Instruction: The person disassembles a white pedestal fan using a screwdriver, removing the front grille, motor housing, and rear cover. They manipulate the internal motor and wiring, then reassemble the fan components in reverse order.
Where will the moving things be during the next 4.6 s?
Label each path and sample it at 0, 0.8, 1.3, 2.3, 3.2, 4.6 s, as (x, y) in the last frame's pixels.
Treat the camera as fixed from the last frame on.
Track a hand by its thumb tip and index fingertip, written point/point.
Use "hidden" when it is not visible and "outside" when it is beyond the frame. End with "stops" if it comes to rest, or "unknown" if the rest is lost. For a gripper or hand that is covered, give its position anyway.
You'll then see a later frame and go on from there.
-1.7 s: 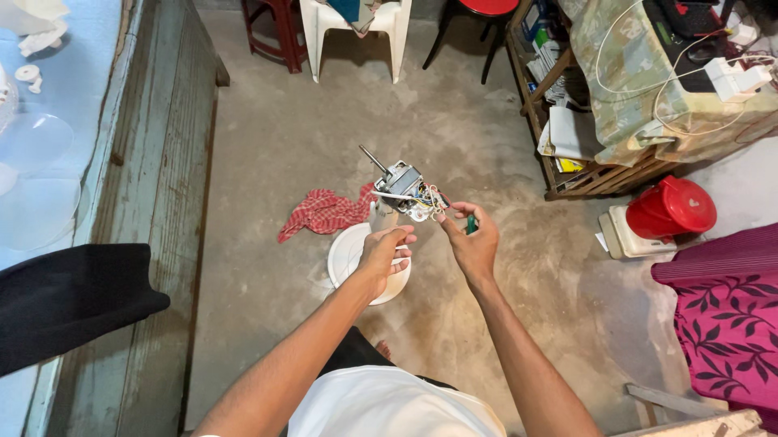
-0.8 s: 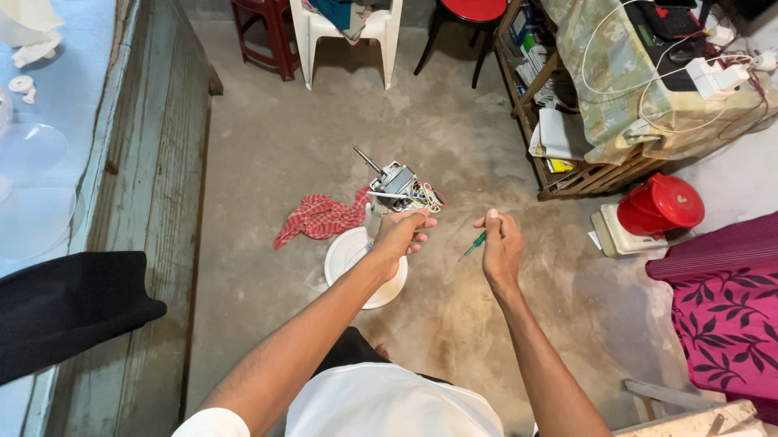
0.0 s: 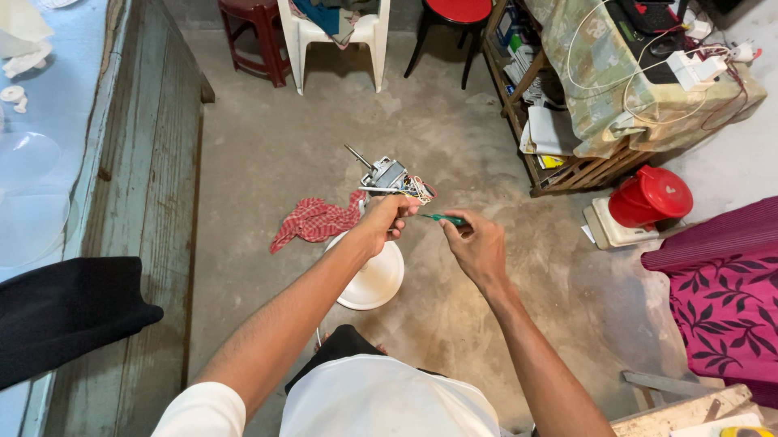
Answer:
green screwdriver: (442, 218) (432, 210) (431, 207) (430, 205) hidden (422, 194)
left hand: (412, 201)/(415, 206) (404, 213)/(403, 216) (399, 212)/(398, 215) (394, 210)/(396, 213) (416, 204)/(421, 183) (423, 203)/(429, 174)
right hand: (444, 222)/(448, 211) (433, 215)/(434, 203) (431, 212)/(430, 200) (429, 210)/(429, 198) (424, 197)/(431, 189) (423, 184)/(434, 181)

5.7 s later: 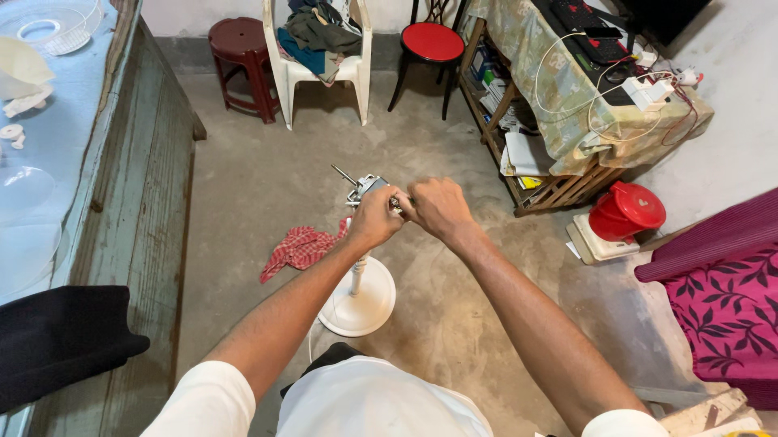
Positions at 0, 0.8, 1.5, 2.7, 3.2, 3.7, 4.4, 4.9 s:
left hand: (407, 214)/(404, 204) (401, 220)/(406, 202) (402, 212)/(405, 205) (328, 207)/(339, 167) (326, 203)/(339, 168) (327, 205)/(338, 169) stops
right hand: (396, 197)/(417, 203) (413, 205)/(425, 202) (409, 208)/(410, 201) (410, 210)/(427, 212) (390, 203)/(413, 210) (397, 200)/(407, 195) (412, 207)/(419, 206) (388, 201)/(414, 214)

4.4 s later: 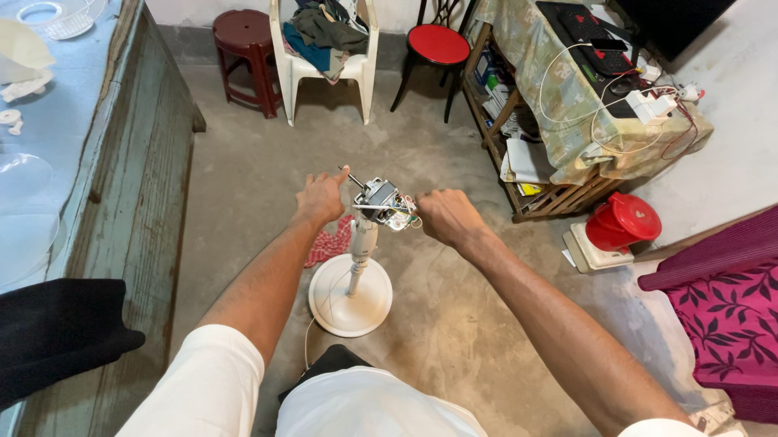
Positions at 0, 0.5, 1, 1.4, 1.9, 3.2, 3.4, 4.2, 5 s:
right hand: (420, 212)/(428, 211) (397, 204)/(423, 219) (431, 218)/(416, 207) (426, 220)/(423, 216) (423, 219)/(429, 218) (422, 218)/(423, 216) (408, 210)/(420, 214) (419, 218)/(420, 217) (412, 220)/(424, 215)

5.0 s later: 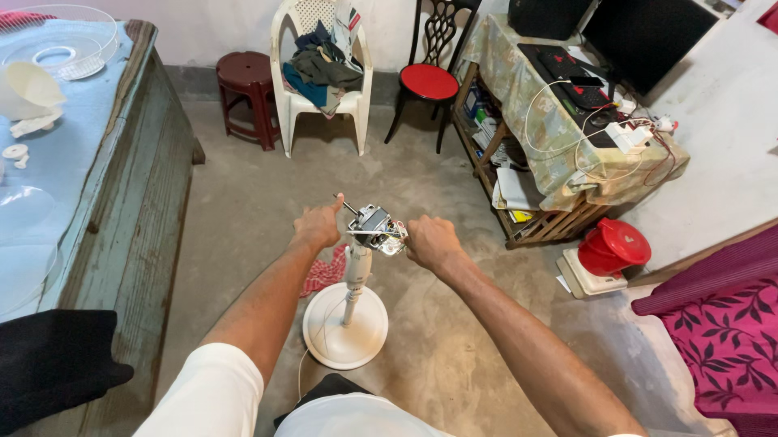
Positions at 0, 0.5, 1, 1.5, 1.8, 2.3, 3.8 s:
green screwdriver: hidden (451, 198) (457, 215) (468, 143) (444, 99) (343, 45) (61, 29)
white cylindrical motor housing: (29, 92) (29, 92) (29, 92) (29, 92) (29, 92) (29, 92) outside
left hand: (331, 230)/(341, 194) (330, 232)/(340, 191) (325, 183)/(331, 179) (387, 126)/(394, 124) (377, 103)/(382, 99) (295, 89)/(297, 86) (6, 127)/outside
right hand: (406, 245)/(417, 239) (457, 197)/(452, 195) (469, 196)/(450, 199) (480, 122)/(464, 136) (441, 90)/(449, 105) (338, 34)/(349, 49) (41, 31)/(55, 37)

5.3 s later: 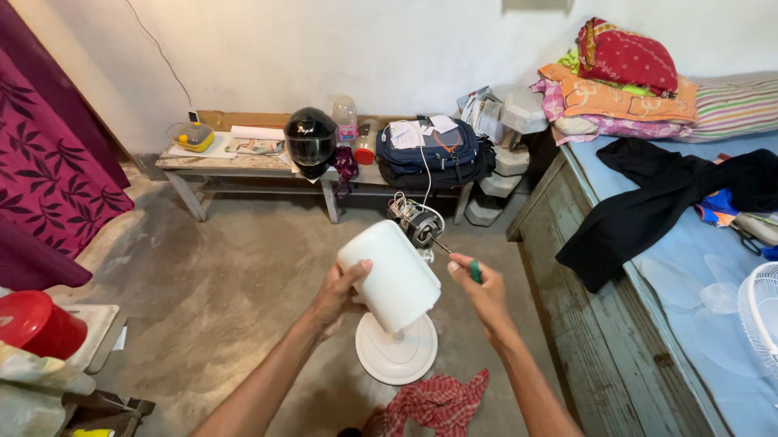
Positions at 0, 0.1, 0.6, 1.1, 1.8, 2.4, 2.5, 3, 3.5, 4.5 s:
green screwdriver: (475, 272) (490, 258) (508, 238) (540, 315) (469, 254) (487, 268) (489, 267) (488, 265) (487, 271) hidden
white cylindrical motor housing: (389, 276) (356, 240) (348, 194) (394, 224) (402, 227) (407, 228) (406, 229) (416, 239) (411, 234) hidden
left hand: (368, 265)/(368, 253) (339, 230)/(341, 228) (337, 175)/(331, 198) (389, 198)/(389, 229) (400, 200)/(393, 232) (404, 200)/(395, 230) (403, 200)/(396, 229) (414, 210)/(400, 242) (407, 209)/(403, 216) (637, 316)/(650, 321)
right hand: (452, 268)/(451, 259) (467, 252)/(465, 244) (489, 228)/(491, 229) (520, 296)/(527, 301) (445, 265)/(466, 245) (465, 269)/(480, 262) (466, 268)/(482, 260) (467, 264)/(480, 259) (468, 269)/(478, 264) outside

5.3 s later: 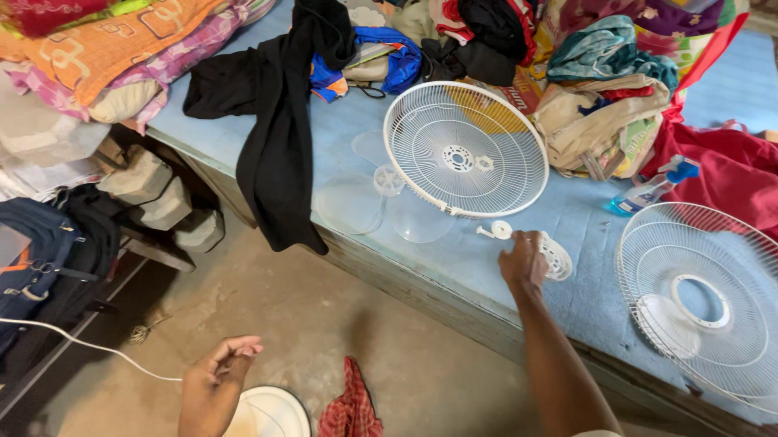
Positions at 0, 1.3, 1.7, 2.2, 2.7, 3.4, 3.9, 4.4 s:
round white motor cover plate: (551, 257) outside outside outside outside outside outside outside
left hand: (248, 351)/(256, 340) outside outside outside outside outside outside outside
right hand: (504, 253)/(512, 236) outside/(129, 403) outside outside outside/(41, 402) outside/(74, 424) outside outside

